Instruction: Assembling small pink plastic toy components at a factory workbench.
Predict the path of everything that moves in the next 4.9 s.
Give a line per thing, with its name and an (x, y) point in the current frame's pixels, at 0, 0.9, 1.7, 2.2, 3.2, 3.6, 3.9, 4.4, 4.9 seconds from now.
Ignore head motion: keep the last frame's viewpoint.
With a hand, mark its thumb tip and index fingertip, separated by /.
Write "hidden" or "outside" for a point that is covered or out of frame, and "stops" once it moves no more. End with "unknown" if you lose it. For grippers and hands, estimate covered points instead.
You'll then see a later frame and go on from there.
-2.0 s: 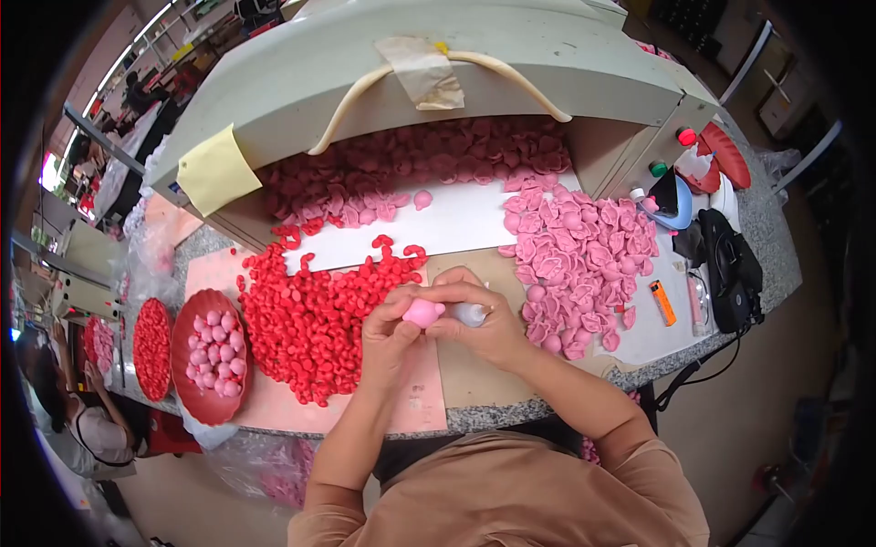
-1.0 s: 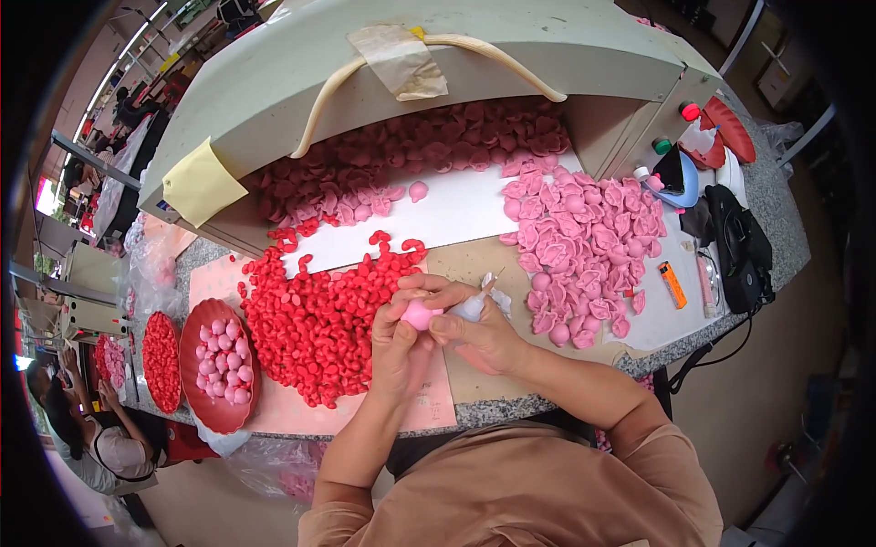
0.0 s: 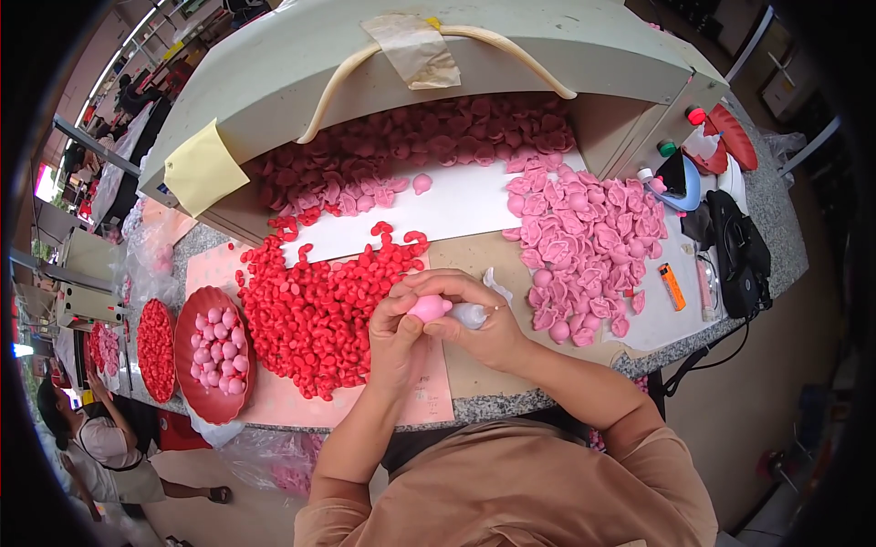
translucent glue bottle: (469, 315) (487, 287) (475, 293) (475, 301) (484, 293) (517, 274) (507, 286) (446, 320) hidden
round pink toy with red feet: (430, 308) (446, 284) (435, 282) (432, 287) (430, 284) (348, 287) (225, 370) hidden hidden
red scalloped dish: (213, 354) (213, 354) (213, 354) (213, 354) (213, 354) (213, 354) (213, 354) (212, 344) (215, 292)
batch of round pink toys: (219, 350) (219, 350) (219, 350) (219, 350) (219, 350) (219, 350) (219, 350) (217, 343) (221, 297)
left hand: (413, 324)/(409, 300) (437, 297)/(435, 267) (421, 293)/(424, 265) (419, 297)/(421, 268) (434, 299)/(419, 270) (355, 291)/(336, 275) (234, 367)/(217, 363) (205, 406)/(206, 397) (213, 430)/(218, 416)
right hand: (427, 331)/(420, 291) (448, 303)/(464, 247) (441, 305)/(438, 270) (438, 307)/(437, 273) (450, 306)/(440, 268) (485, 275)/(476, 241) (472, 291)/(465, 261) (431, 341)/(436, 309) (499, 357)/(478, 284)

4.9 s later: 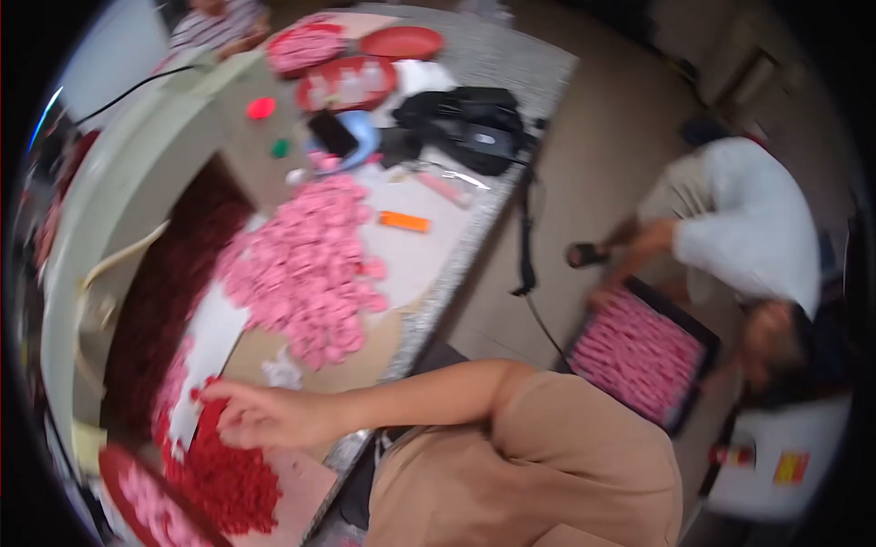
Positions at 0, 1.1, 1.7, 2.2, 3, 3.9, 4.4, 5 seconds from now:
translucent glue bottle: hidden hidden hidden (258, 450) (271, 414) (253, 386) (258, 366) (254, 318)
red scalloped dish: (153, 509) outside hidden hidden outside stops
batch of round pink toys: (155, 509) outside outside hidden hidden hidden hidden hidden
right hand: (237, 439)/(209, 402) (285, 508)/(265, 500) (276, 495)/(257, 484) (309, 466)/(293, 459) (274, 428)/(255, 408) (255, 399)/(248, 388) (254, 374)/(249, 367) (246, 327)/(242, 322)

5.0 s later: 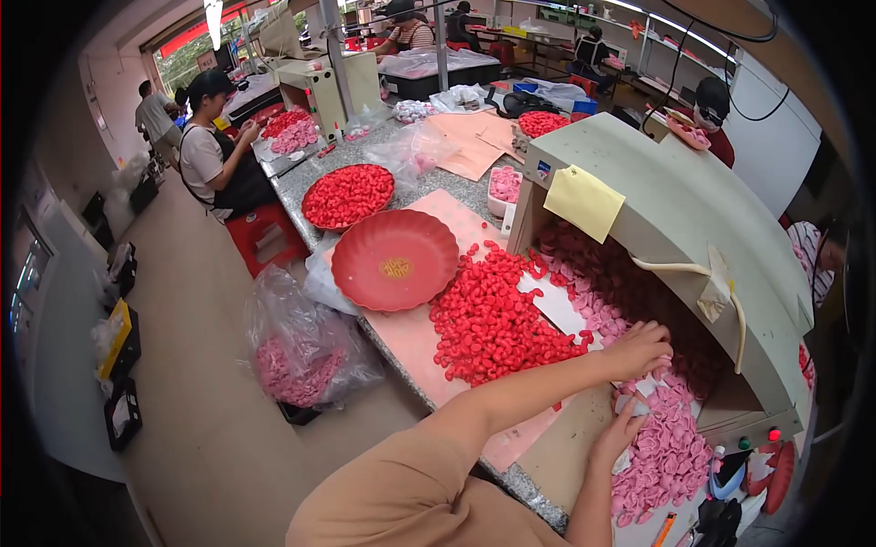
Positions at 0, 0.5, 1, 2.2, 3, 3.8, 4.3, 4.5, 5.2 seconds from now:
translucent glue bottle: (635, 406) (638, 396) (624, 400) (581, 397) (609, 407) (614, 414) (623, 417) (621, 420) (608, 411)
pink toy half shell: hidden hidden hidden (562, 305) (585, 379) (592, 375) (596, 373) (598, 372) (601, 381)
red curved toy feet piece: hidden hidden hidden hidden hidden hidden (614, 398) (614, 401) (597, 391)
left hand: (667, 366)/(670, 352) (622, 388)/(628, 386) (613, 428)/(621, 421) (554, 301)/(567, 288) (594, 378)/(593, 378) (604, 392)/(620, 389) (595, 370)/(604, 370) (595, 370)/(601, 367) (598, 381)/(605, 376)
right hand: (634, 402)/(633, 393) (628, 392)/(628, 387) (621, 394)/(623, 388) (571, 391)/(580, 383) (598, 391)/(604, 385) (602, 401)/(602, 395) (621, 398)/(620, 389) (618, 402)/(617, 393) (599, 393)/(597, 382)

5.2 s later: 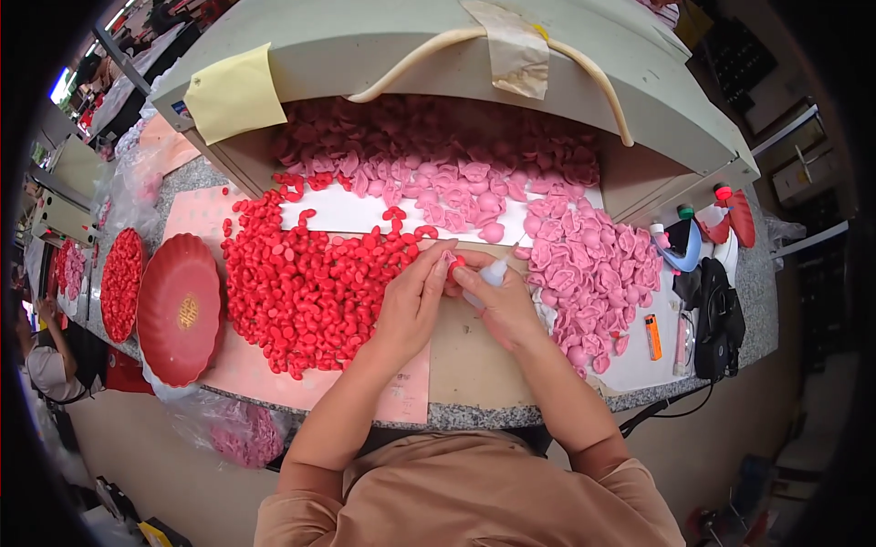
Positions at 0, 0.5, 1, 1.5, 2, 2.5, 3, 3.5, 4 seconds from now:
translucent glue bottle: (489, 279) (488, 286) (490, 290) (481, 290) (474, 294) (497, 267) (537, 246) (516, 261) (514, 262)
pink toy half shell: (449, 258) (451, 270) (452, 276) (440, 276) (444, 269) (420, 251) (441, 264) stops
red curved toy feet piece: (457, 267) (461, 275) (463, 279) (453, 276) (450, 277) (411, 262) (426, 263) stops
left hand: (443, 264)/(451, 246) (440, 274)/(455, 258) (440, 274)/(458, 264) (426, 262)/(448, 260) (452, 291)/(438, 237) (387, 245)/(418, 227) (414, 252)/(443, 243) stops
right hand: (459, 271)/(450, 256) (457, 282)/(447, 270) (457, 285)/(446, 273) (445, 283)/(435, 269) (468, 269)/(442, 267) (472, 267)/(476, 256) (539, 245)/(532, 237) (501, 262)/(514, 256) (497, 264)/(510, 258)

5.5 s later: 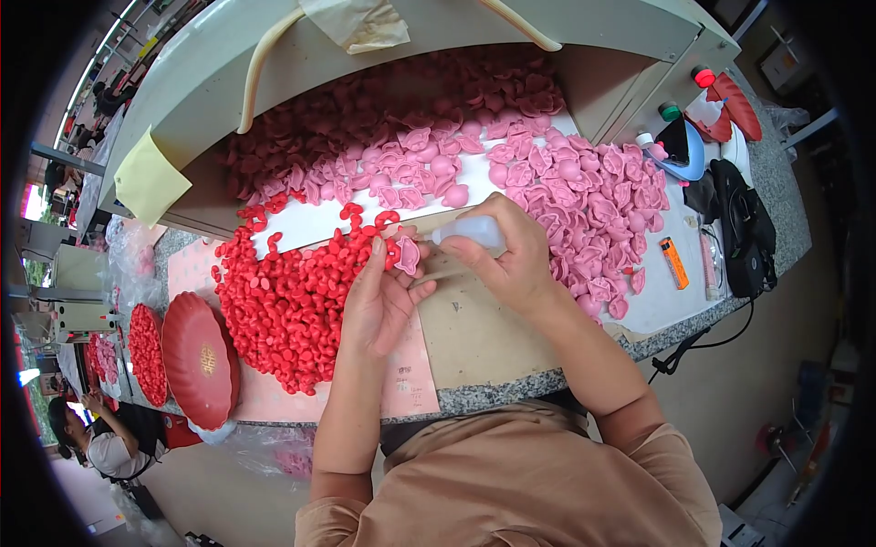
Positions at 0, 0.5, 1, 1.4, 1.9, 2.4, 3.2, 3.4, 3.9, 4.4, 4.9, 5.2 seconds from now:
pink toy half shell: (407, 254) (409, 254) (407, 252) (405, 248) (402, 245) (397, 234) stops
left hand: (372, 242)/(410, 232) (374, 243)/(411, 232) (375, 244)/(406, 228) (373, 247)/(401, 226) (374, 247)/(394, 220) (377, 247)/(384, 215) unknown

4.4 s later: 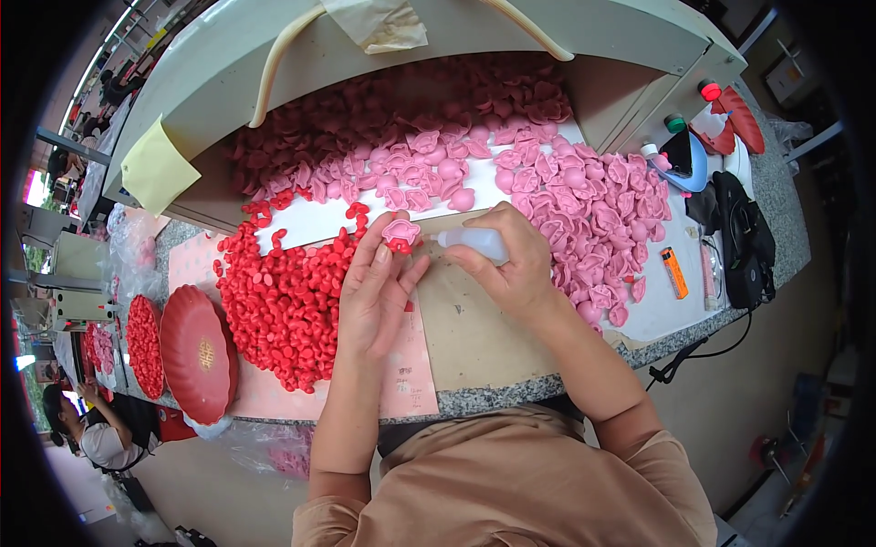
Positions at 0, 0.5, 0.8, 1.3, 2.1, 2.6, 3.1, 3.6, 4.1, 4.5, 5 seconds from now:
translucent glue bottle: (474, 243) (471, 245) (481, 233) (471, 243) (574, 232) (516, 247) (453, 263) (453, 271) (487, 251) (483, 258) (482, 260)
pink toy half shell: (401, 231) (400, 231) (402, 232) (407, 234) (380, 229) (347, 220) (340, 220) (333, 223) (423, 245) stops
red curved toy feet piece: (398, 246) (399, 245) (398, 245) (403, 248) (375, 242) (344, 233) (339, 232) (332, 232) (413, 253) (421, 257) (422, 259)
pink toy half shell: hidden hidden hidden hidden hidden hidden hidden (434, 267) (441, 243) (437, 248) (436, 248)
left hand: (382, 250)/(386, 216) (381, 248)/(387, 216) (380, 247)/(390, 216) (386, 246)/(396, 218) (353, 241)/(371, 216) (323, 237)/(340, 209) (315, 238)/(330, 207) (315, 237)/(330, 216) (395, 249)/(416, 225) (406, 252)/(425, 227) (408, 255)/(424, 228)
right hand: (446, 258)/(470, 230) (445, 260)/(468, 233) (462, 243)/(478, 226) (452, 252)/(467, 235) (552, 234)/(558, 216) (520, 256)/(504, 234) (464, 267)/(454, 248) (439, 279)/(432, 253) (443, 268)/(442, 226) (440, 277)/(436, 236) (442, 272)/(436, 237)

